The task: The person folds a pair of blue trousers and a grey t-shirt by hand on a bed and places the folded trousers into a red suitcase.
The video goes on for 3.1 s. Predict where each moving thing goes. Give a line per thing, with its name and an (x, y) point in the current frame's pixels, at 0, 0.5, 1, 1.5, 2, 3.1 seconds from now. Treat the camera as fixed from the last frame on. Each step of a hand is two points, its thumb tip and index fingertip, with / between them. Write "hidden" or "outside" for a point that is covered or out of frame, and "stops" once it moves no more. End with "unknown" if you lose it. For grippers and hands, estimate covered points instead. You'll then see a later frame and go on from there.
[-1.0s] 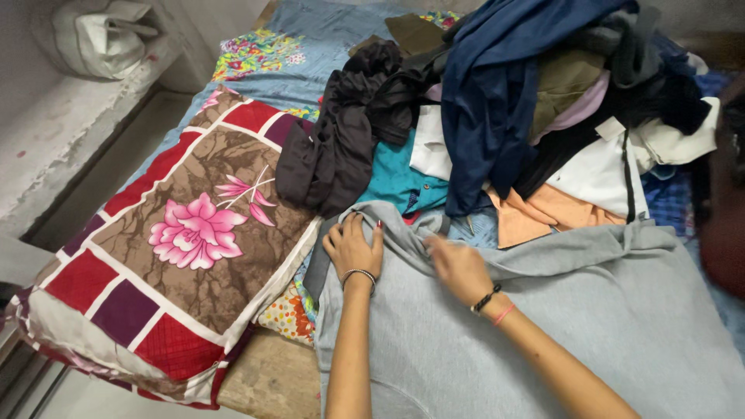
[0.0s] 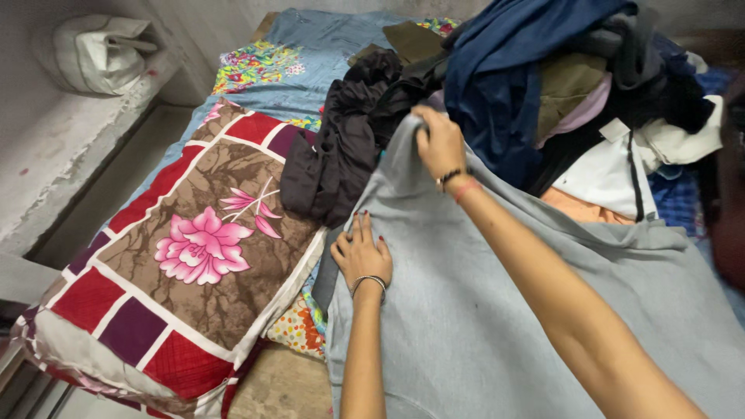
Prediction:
grey t-shirt: (512, 326) (516, 330) (535, 348) (533, 355) (532, 351) (542, 362)
left hand: (381, 241)/(363, 213) (367, 236)/(367, 224) (363, 242)/(350, 212) (359, 245)/(347, 213) (352, 246)/(345, 228) (478, 285)/(478, 278)
right hand: (419, 125)/(416, 114) (417, 276)/(409, 257) (415, 370)/(393, 352) (529, 307)/(529, 286) (580, 290)/(586, 266) (655, 251)/(656, 247)

